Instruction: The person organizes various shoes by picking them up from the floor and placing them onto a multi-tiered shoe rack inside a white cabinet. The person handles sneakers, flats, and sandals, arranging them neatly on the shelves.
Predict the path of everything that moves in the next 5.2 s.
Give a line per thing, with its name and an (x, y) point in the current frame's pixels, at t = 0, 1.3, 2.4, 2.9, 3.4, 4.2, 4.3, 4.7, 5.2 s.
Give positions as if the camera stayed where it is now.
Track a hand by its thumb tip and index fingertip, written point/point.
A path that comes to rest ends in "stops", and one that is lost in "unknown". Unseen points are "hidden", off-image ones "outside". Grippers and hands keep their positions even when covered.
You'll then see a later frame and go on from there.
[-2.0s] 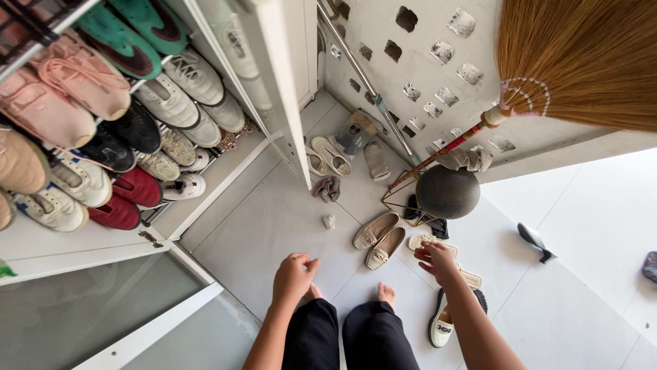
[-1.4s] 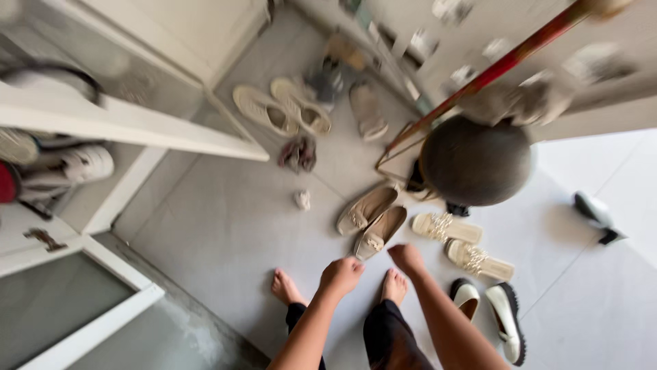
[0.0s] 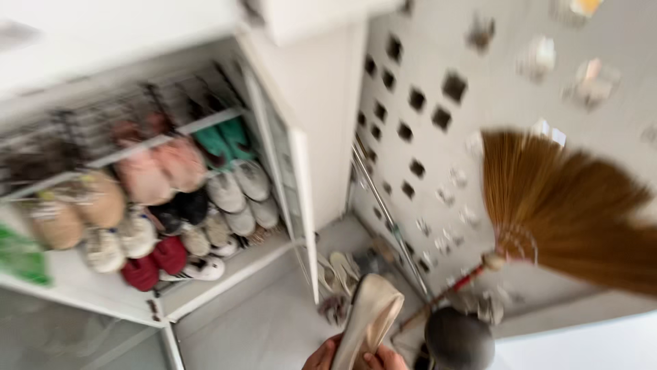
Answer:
beige loafer with gold chain: (363, 321) (150, 252) (198, 151) (195, 126) (197, 115) (190, 112) (181, 110) stops
beige loafer with gold chain: (388, 319) (155, 247) (227, 120) (229, 108) (229, 104) (225, 103) (217, 97) stops
left hand: (337, 349)/(343, 341) (98, 255)/(150, 244) (191, 153)/(206, 155) (212, 153)/(209, 148) (212, 145)/(206, 142) (211, 140)/(214, 146) (217, 153)/(221, 163) (270, 248)/(274, 256) outside
right hand: (365, 351)/(366, 342) (198, 260)/(220, 243) (246, 142)/(246, 148) (245, 135)/(244, 136) (243, 130)/(241, 130) (246, 128)/(240, 135) (241, 139)/(237, 144) (271, 242)/(269, 243) outside

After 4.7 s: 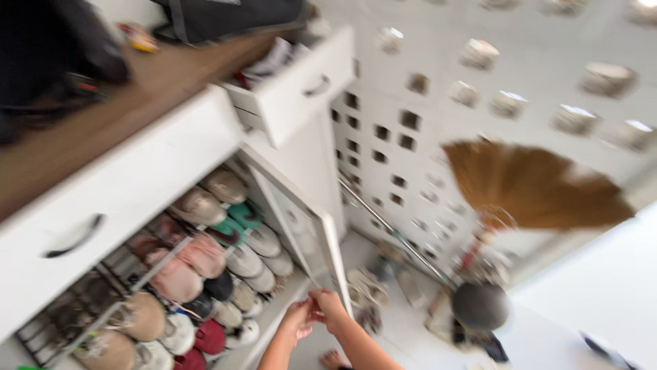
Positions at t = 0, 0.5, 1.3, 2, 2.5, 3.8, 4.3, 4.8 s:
white loafer with black sole: hidden outside outside outside outside outside outside (272, 367)
left hand: (311, 298)/(316, 303) (464, 361)/(457, 361) outside outside outside outside outside outside
right hand: (312, 293)/(310, 294) outside outside outside outside outside (342, 357)/(327, 337) (322, 362)/(312, 360)

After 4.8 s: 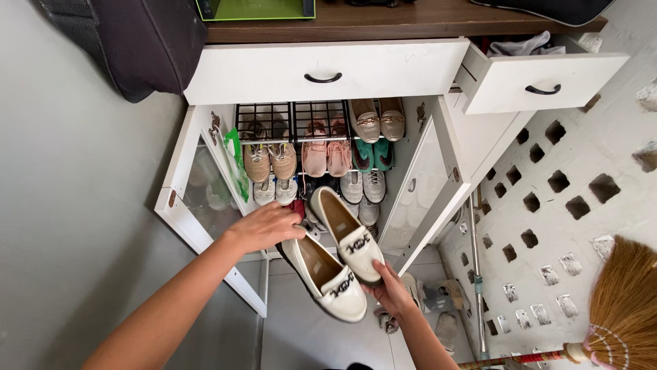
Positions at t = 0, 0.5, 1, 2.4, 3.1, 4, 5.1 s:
white loafer with black sole: (323, 275) (295, 181) (282, 140) (309, 120) (318, 116) stops
white loafer with black sole: (347, 234) (341, 144) (341, 131) (341, 133) (339, 129) (343, 120) (343, 120)
left hand: (287, 229)/(297, 234) (264, 204)/(274, 193) (251, 187)/(257, 177) (296, 192)/(290, 161) (298, 207)/(292, 188) (312, 226)/(301, 193) outside/(413, 348)
right hand: (378, 260)/(368, 257) (352, 160)/(347, 164) (344, 125)/(341, 132) (313, 140)/(309, 141) (339, 134)/(341, 140) (369, 239)/(367, 239) outside

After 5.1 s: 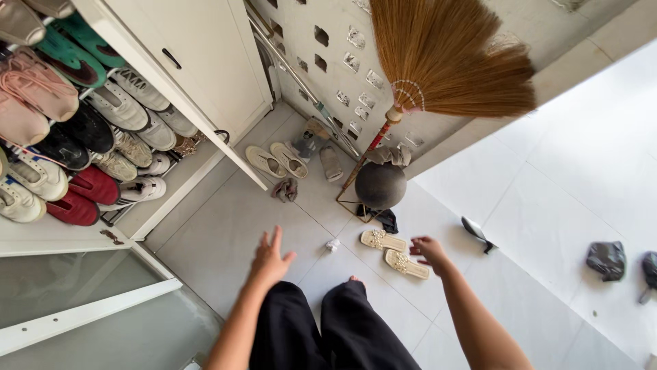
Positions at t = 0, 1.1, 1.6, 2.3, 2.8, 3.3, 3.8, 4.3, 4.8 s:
cream pearl slide sandal: (383, 241) (384, 240) (332, 268) (107, 296) outside outside outside outside outside
cream pearl slide sandal: (408, 265) (406, 262) (372, 263) (177, 267) outside outside outside outside outside
left hand: (296, 255)/(280, 228) (384, 249)/(372, 240) (333, 274)/(333, 276) (126, 315)/(121, 302) outside outside outside outside outside
right hand: (412, 238)/(410, 239) (401, 264)/(409, 267) (371, 278)/(377, 262) (230, 261)/(199, 249) (75, 203)/(11, 201) outside outside outside outside

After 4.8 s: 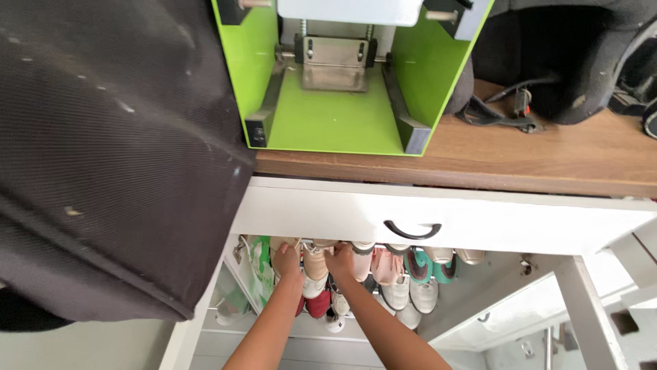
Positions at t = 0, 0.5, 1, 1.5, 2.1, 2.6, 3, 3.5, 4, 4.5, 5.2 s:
cream pearl slide sandal: (284, 243) (290, 243) (294, 240) (301, 234) stops
white-framed glass cabinet door: (226, 308) (226, 308) (226, 308) (226, 308) (226, 308) (218, 311) (235, 322) (283, 291) (297, 281) (296, 270) (301, 271)
white-framed glass cabinet door: (529, 319) (529, 319) (529, 319) (529, 319) (529, 319) (506, 356) (502, 360) (464, 311) (443, 291) (433, 283) (424, 288)
left hand: (292, 245)/(296, 242) (299, 236)/(298, 233) (308, 239)/(310, 238) (400, 298)/(394, 292) outside outside outside (382, 359)/(373, 337) (385, 324)/(375, 281) (373, 305)/(355, 268) (406, 314)/(387, 317)
right hand: (329, 246)/(339, 242) (330, 241)/(329, 240) (341, 256)/(340, 248) (434, 315)/(429, 307) outside outside outside outside/(470, 349) (413, 327)/(422, 281) (390, 301)/(400, 266) (470, 330)/(463, 324)

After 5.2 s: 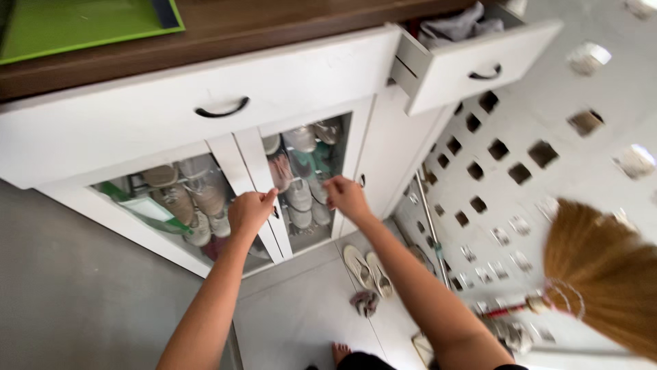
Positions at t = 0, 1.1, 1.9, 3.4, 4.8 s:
solid white cabinet door: (395, 154) (395, 154) (391, 161) (473, 185) (473, 185)
left hand: (277, 196)/(266, 206) (376, 181)/(367, 178) (333, 230)/(325, 228) (346, 260)/(330, 235) (326, 272)/(326, 257)
right hand: (329, 186)/(325, 185) (448, 134)/(450, 128) (354, 190)/(358, 192) (444, 253)/(440, 253) (361, 234)/(361, 233)

